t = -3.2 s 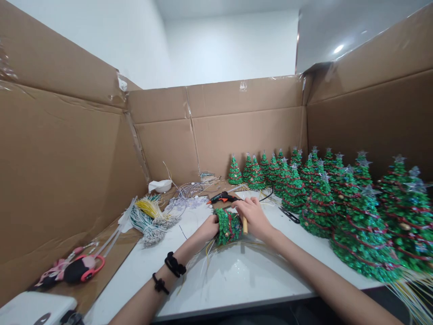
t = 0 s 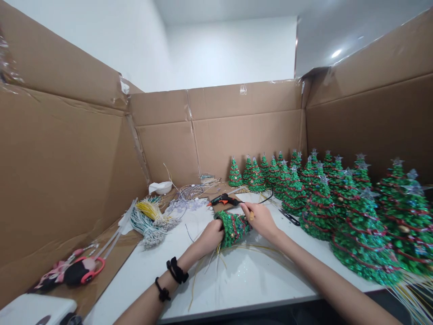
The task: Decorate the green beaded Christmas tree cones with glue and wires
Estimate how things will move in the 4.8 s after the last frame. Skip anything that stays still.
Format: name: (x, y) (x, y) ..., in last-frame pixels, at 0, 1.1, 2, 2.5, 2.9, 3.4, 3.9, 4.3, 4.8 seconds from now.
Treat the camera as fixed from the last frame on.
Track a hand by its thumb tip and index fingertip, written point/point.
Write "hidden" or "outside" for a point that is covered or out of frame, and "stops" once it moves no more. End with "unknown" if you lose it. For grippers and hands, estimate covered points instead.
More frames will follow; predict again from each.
black and orange glue gun: (224, 199) (224, 199) (224, 199) (224, 199) (223, 199) (228, 192) (245, 195) (242, 202) (242, 199)
wooden-handled pick tool: (251, 215) (248, 227) (250, 226) (249, 226) (241, 212) (234, 201) (242, 202) (249, 204) (259, 206)
right hand: (241, 206)/(245, 216) (236, 213)/(241, 220) (236, 213)/(241, 220) (235, 213)/(241, 221) (225, 200)/(230, 198) (230, 199)/(232, 198) (248, 202)/(248, 202) (245, 211)/(244, 204) (248, 206)/(245, 198)

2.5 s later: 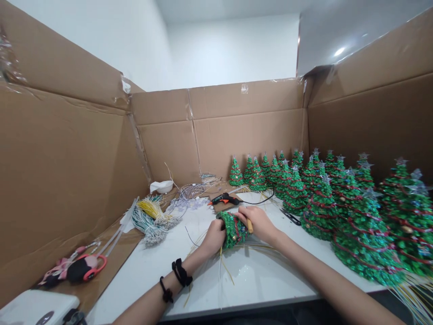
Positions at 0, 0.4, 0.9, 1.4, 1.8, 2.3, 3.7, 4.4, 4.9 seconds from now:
black and orange glue gun: (225, 198) (224, 198) (229, 191) (246, 194) (243, 201) stops
wooden-handled pick tool: (250, 225) (241, 211) (235, 200) (243, 201) (250, 203) (260, 205) (261, 208) stops
right hand: (236, 212)/(242, 220) (226, 199)/(231, 197) (231, 198)/(233, 197) (249, 202)/(249, 201) (246, 210)/(245, 203) (248, 206)/(246, 197) stops

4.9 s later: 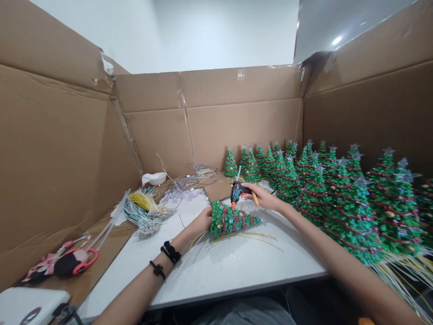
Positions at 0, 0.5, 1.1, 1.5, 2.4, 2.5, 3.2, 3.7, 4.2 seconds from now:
black and orange glue gun: (237, 190) (238, 189) (211, 186) stops
wooden-handled pick tool: (256, 199) (255, 195) (239, 186) (230, 180) (245, 198) (245, 200) (244, 204) stops
right hand: (244, 197)/(240, 187) (245, 195)/(241, 187) (212, 190)/(216, 191) (224, 183)/(221, 184) (232, 199)/(224, 199) (231, 203)/(223, 200) (230, 209)/(221, 203) (228, 209)/(219, 204) (228, 206)/(219, 202)

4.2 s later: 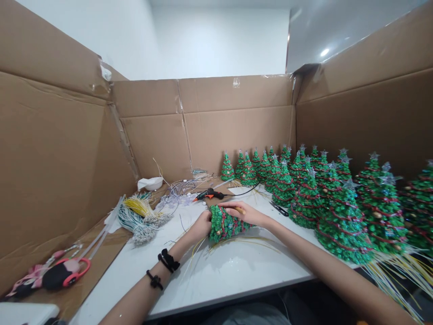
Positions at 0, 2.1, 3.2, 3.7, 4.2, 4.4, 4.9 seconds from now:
wooden-handled pick tool: (241, 210) (242, 210) (241, 207) (243, 205) (239, 202) (263, 193) (257, 195)
right hand: (225, 211)/(216, 206) (229, 216)/(218, 208) (228, 209)/(218, 206) (230, 200)/(224, 199) (232, 199)/(226, 198) (248, 185)/(241, 195) (241, 192)/(242, 208)

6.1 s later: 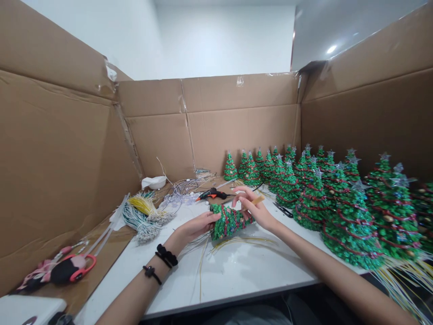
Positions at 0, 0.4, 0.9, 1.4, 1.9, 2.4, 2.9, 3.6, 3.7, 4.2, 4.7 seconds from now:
left hand: (222, 215)/(229, 217) (222, 213)/(227, 218) (221, 215)/(228, 219) (223, 215)/(227, 220) (223, 214)/(223, 219) (224, 215)/(222, 221) (223, 214)/(220, 221) (221, 215)/(220, 222) (222, 215)/(219, 222) (220, 214)/(218, 220) (220, 212)/(214, 221)
right hand: (239, 197)/(233, 195) (240, 197)/(233, 202) (238, 199)/(235, 203) (237, 199)/(235, 204) (233, 201)/(232, 208) (240, 195)/(239, 201) (243, 199)/(242, 203) (244, 202)/(243, 206) (243, 204)/(242, 208) (239, 208)/(237, 212) (243, 199)/(245, 205)

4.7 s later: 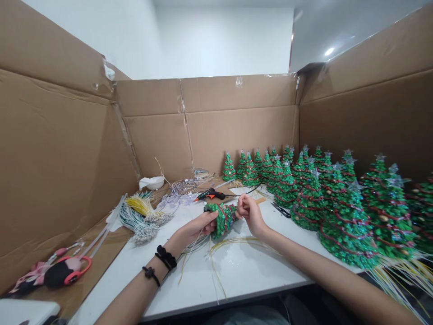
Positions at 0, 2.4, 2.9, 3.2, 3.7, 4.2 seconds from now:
green beaded Christmas tree: (223, 218) (229, 208) (227, 206) (229, 209) (227, 216) (226, 216)
wooden-handled pick tool: (260, 200) (242, 201) (243, 200) (245, 202) (251, 207) (256, 197)
right hand: (242, 200)/(243, 206) (234, 200)/(230, 201) (236, 201)/(232, 201) (236, 203)/(232, 205) (238, 205)/(235, 208) (240, 201)/(238, 201)

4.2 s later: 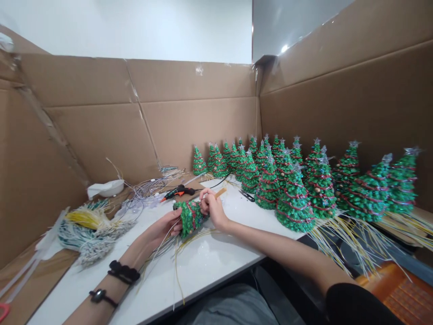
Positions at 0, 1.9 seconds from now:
right hand: (205, 198)/(203, 199) outside

